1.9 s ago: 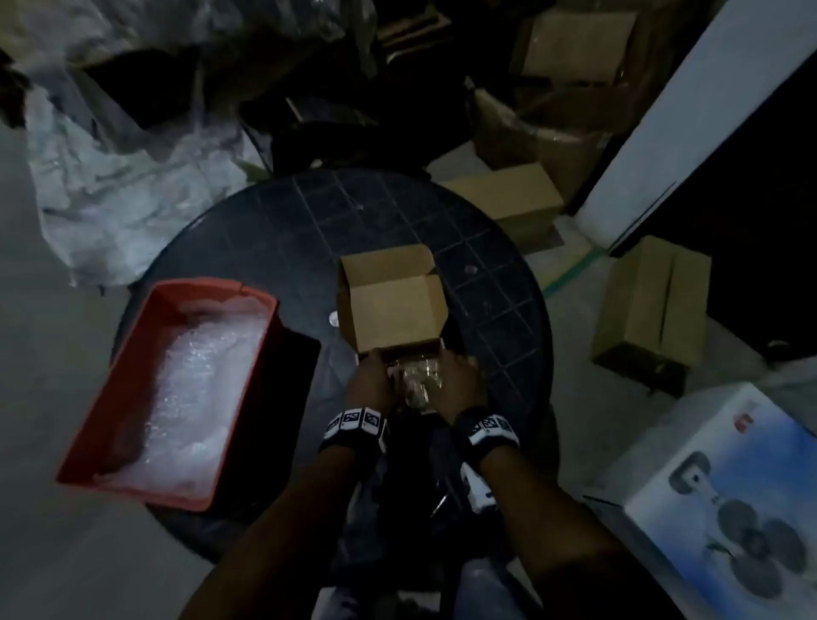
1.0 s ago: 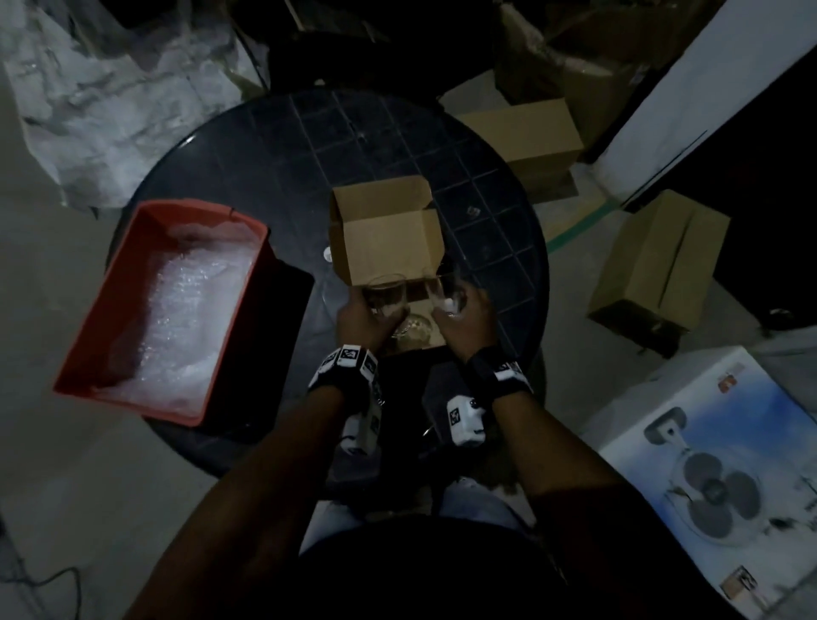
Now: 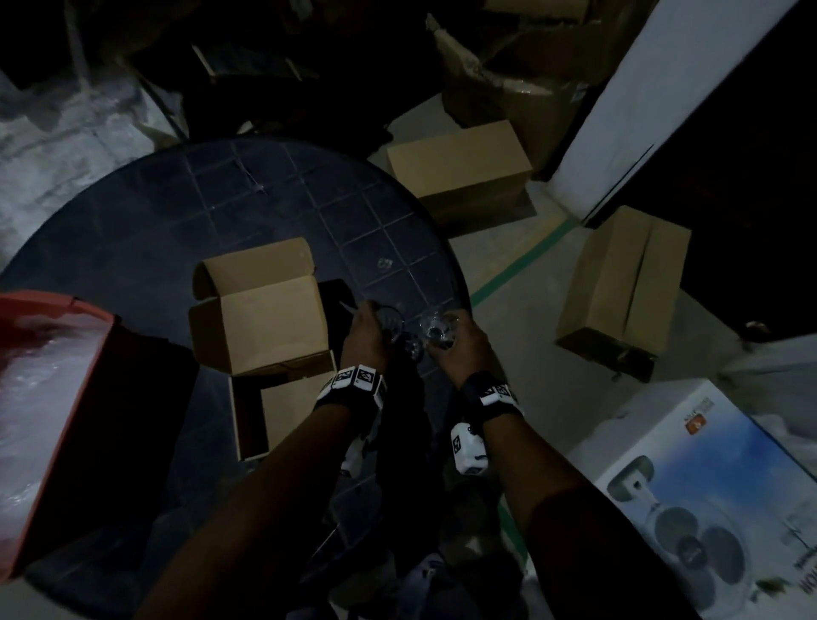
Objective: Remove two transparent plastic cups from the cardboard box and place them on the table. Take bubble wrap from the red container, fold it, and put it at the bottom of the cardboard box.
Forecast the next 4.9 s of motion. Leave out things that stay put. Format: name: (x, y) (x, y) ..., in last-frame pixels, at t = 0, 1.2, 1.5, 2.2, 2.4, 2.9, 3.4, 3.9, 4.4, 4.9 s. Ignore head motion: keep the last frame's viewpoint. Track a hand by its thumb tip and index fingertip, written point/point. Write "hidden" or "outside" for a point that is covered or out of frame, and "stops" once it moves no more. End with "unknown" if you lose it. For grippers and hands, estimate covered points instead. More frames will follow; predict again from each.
bubble wrap sheet: (28, 422) (28, 422) (28, 422) (71, 396) (126, 409) (182, 443) (242, 413) (288, 405) (299, 408) (311, 408)
left hand: (391, 344)/(377, 312) (32, 453)/(31, 416) outside outside/(22, 400) (41, 427)/(35, 428) (66, 440)/(72, 436) (173, 418)/(168, 374) (223, 426)/(229, 400) (268, 429)/(267, 412) (261, 424)/(260, 425)
right hand: (429, 348)/(447, 320) (69, 453)/(101, 399) outside/(15, 415) (86, 404)/(84, 404) (131, 420)/(154, 406) (261, 427)/(208, 440) (279, 423)/(288, 398) (324, 418)/(317, 370) (336, 418)/(324, 413) (338, 415)/(330, 399)

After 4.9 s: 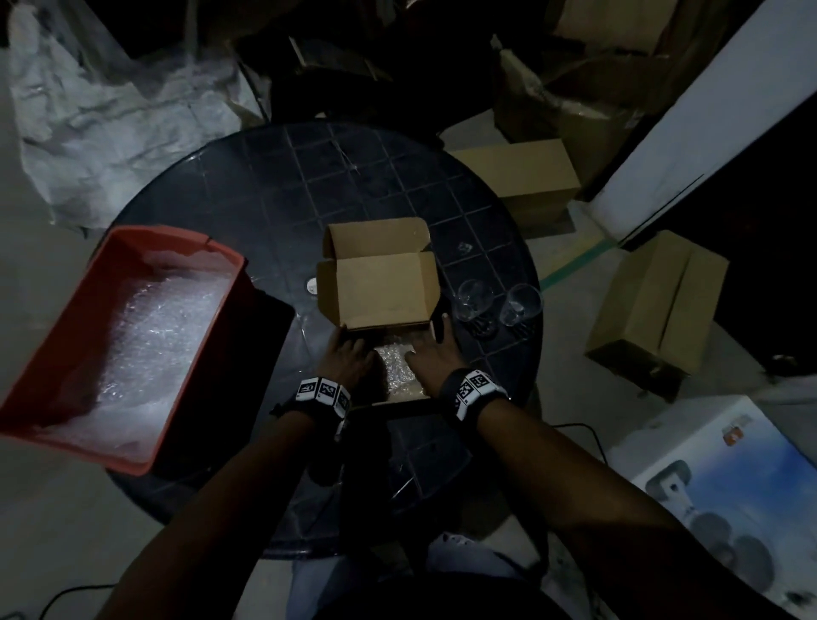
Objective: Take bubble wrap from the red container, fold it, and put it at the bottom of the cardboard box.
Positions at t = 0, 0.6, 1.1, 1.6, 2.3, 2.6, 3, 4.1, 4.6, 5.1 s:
bubble wrap sheet: hidden hidden hidden (124, 340) (124, 340) (129, 349) (130, 348) (96, 357) (211, 367) (321, 341)
left hand: (358, 372)/(351, 375) (361, 430)/(354, 417) (347, 382)/(338, 373) (177, 361)/(178, 323) (132, 400)/(133, 372) (115, 378)/(104, 367) (123, 373)/(113, 374) (64, 355)/(82, 319) (181, 342)/(197, 307) (276, 345)/(302, 260)
right hand: (427, 372)/(418, 359) (416, 409)/(416, 390) (401, 413)/(409, 390) (201, 374)/(223, 320) (154, 385)/(178, 345) (157, 370)/(177, 340) (142, 363)/(166, 345) (151, 331)/(169, 335) (287, 337)/(284, 338) (346, 321)/(352, 309)

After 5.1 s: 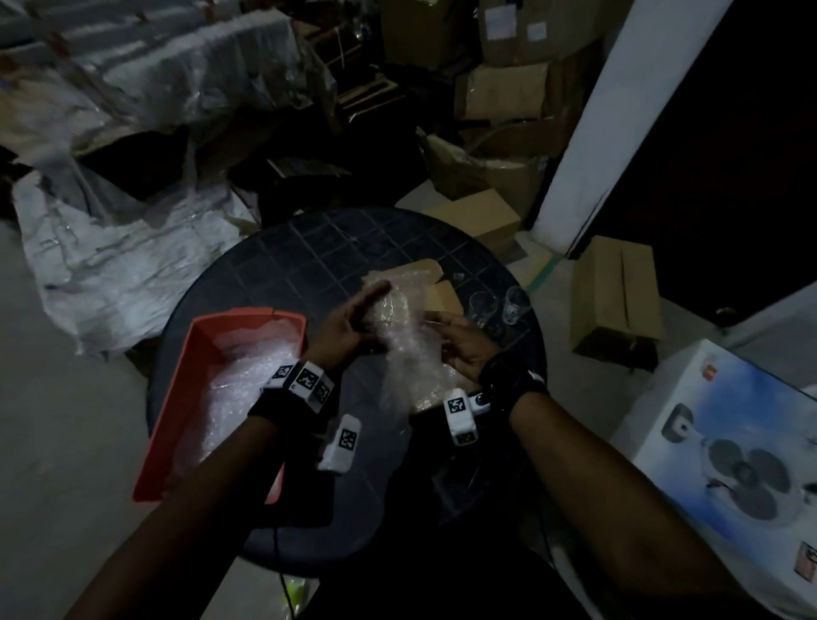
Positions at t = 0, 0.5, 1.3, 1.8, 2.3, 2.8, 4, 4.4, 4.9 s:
bubble wrap sheet: (408, 339) (416, 300) (434, 321) (419, 308) (427, 323) (420, 316) (439, 380) (440, 384) (441, 391)
left hand: (383, 345)/(388, 284) (379, 335)/(346, 280) (389, 298)/(398, 282) (365, 299)/(363, 280) (374, 316)/(387, 306) (397, 320)/(389, 295) (417, 395)/(405, 386) (427, 394)/(427, 368) (422, 393)/(419, 366)
right hand: (419, 324)/(414, 321) (458, 305)/(455, 268) (472, 305)/(465, 277) (476, 280)/(475, 271) (476, 283)/(466, 287) (467, 316)/(465, 315) (473, 384)/(463, 355) (475, 395)/(451, 362) (468, 373)/(445, 351)

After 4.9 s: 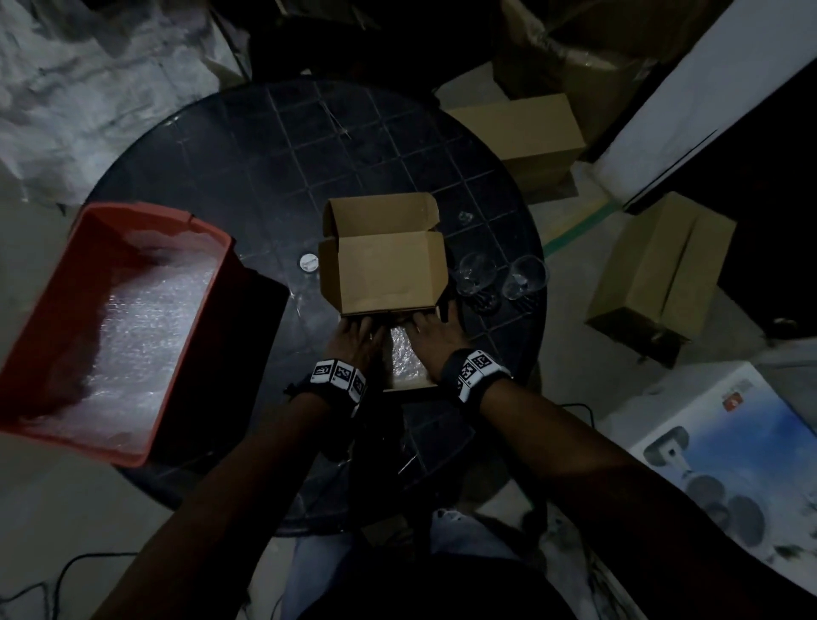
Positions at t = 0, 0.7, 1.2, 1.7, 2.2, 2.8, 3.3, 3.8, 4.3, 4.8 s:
bubble wrap sheet: (403, 353) (396, 351) (396, 358) (393, 355) (388, 366) stops
bubble wrap sheet: hidden hidden hidden hidden (158, 325) (158, 325) (157, 325) (159, 325) (214, 262) (328, 320)
left hand: (370, 359)/(378, 324) (369, 397)/(359, 400) (372, 402)/(358, 402) (404, 413)/(380, 373) (274, 384)/(270, 333) (109, 399)/(107, 363) (128, 402)/(97, 353) (83, 357)/(83, 345) (73, 262)/(108, 274) (257, 335)/(254, 314)
right hand: (430, 353)/(411, 317) (416, 403)/(422, 382) (434, 409)/(433, 391) (402, 426)/(403, 360) (281, 381)/(308, 318) (122, 396)/(138, 335) (144, 357)/(159, 346) (172, 333)/(178, 332) (222, 332)/(215, 318) (350, 334)/(363, 313)

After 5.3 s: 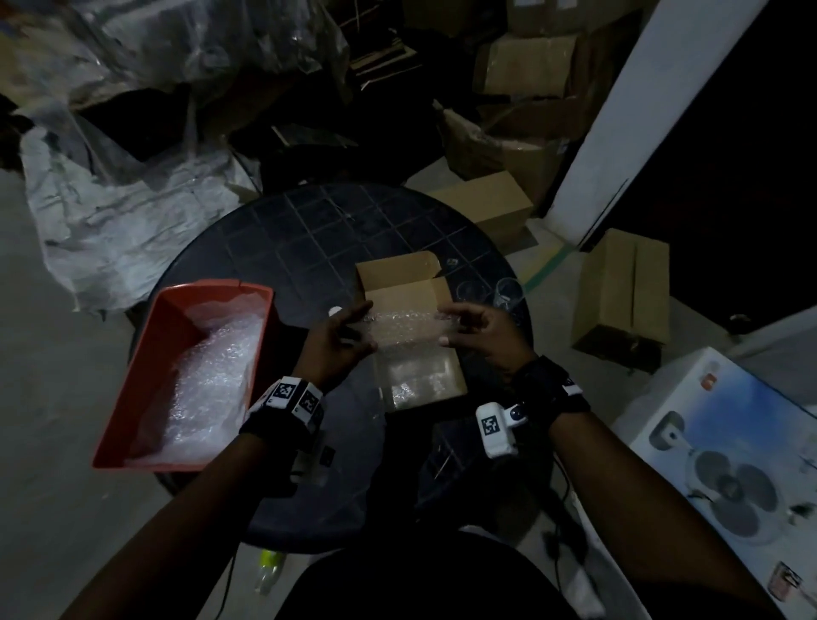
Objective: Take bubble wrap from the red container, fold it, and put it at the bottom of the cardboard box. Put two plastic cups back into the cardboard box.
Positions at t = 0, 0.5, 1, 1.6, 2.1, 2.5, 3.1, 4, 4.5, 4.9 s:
transparent plastic cup: (470, 293) (470, 293) (470, 293) (470, 293) (470, 293) (470, 293) (470, 293) (470, 293) (470, 293) (486, 287)
transparent plastic cup: (507, 295) (507, 295) (507, 295) (507, 295) (507, 295) (507, 295) (507, 295) (507, 295) (505, 298) (524, 295)
bubble wrap sheet: (405, 332) (419, 366) (420, 373) (420, 386) (417, 385) (417, 381) (418, 384) (424, 386) (426, 404) (426, 404)
left hand: (375, 344)/(373, 305) (392, 357)/(387, 362) (388, 362)/(393, 359) (392, 410)/(386, 382) (431, 426)/(403, 416) (438, 434)/(414, 392) (437, 411)/(405, 367) (442, 403)/(416, 400) (476, 296)/(465, 275) (497, 293)/(482, 269)
right hand: (444, 343)/(443, 310) (453, 352)/(457, 349) (444, 368)/(443, 342) (452, 393)/(450, 358) (434, 430)/(430, 385) (449, 438)/(437, 387) (446, 433)/(429, 369) (451, 399)/(457, 385) (498, 307)/(512, 277) (524, 289)/(546, 276)

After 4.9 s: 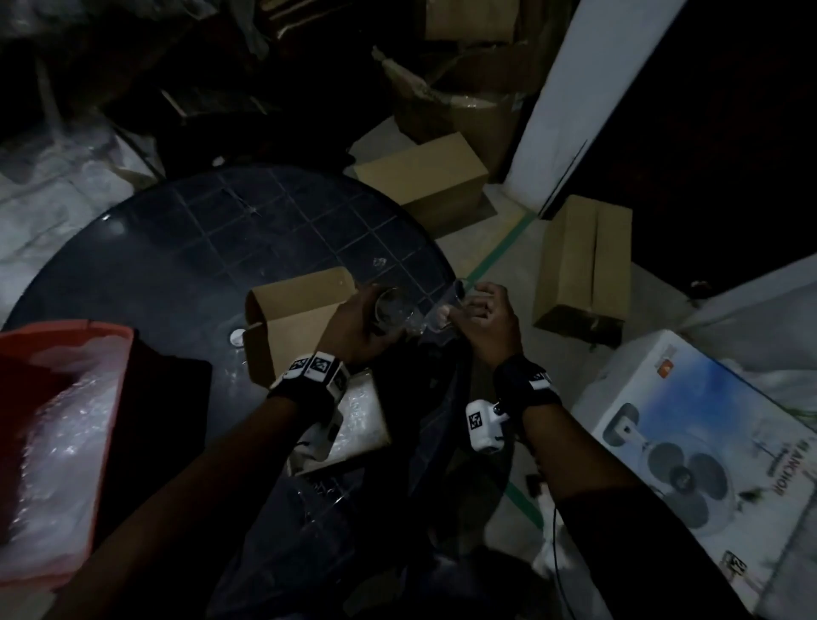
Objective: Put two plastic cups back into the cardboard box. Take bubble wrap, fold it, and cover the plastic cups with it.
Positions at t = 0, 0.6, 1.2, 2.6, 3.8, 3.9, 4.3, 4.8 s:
transparent plastic cup: (397, 313) (311, 424) (338, 421) hidden hidden hidden hidden hidden
transparent plastic cup: (453, 308) (347, 419) (363, 418) hidden hidden hidden hidden hidden
bubble wrap sheet: (64, 454) (64, 454) (64, 454) (18, 470) (204, 425) (220, 421) (277, 430) (325, 407)
left hand: (406, 325)/(393, 289) (310, 416)/(294, 416) (324, 414)/(303, 398) outside (54, 448)/(64, 443) (74, 445)/(83, 447) (184, 455)/(188, 447) (312, 422)/(308, 378)
right hand: (447, 310)/(475, 288) (325, 409)/(358, 397) (349, 411)/(374, 393) (24, 536)/outside (269, 401)/(267, 405) (274, 403)/(280, 400) (313, 409)/(319, 389) (326, 398)/(330, 383)

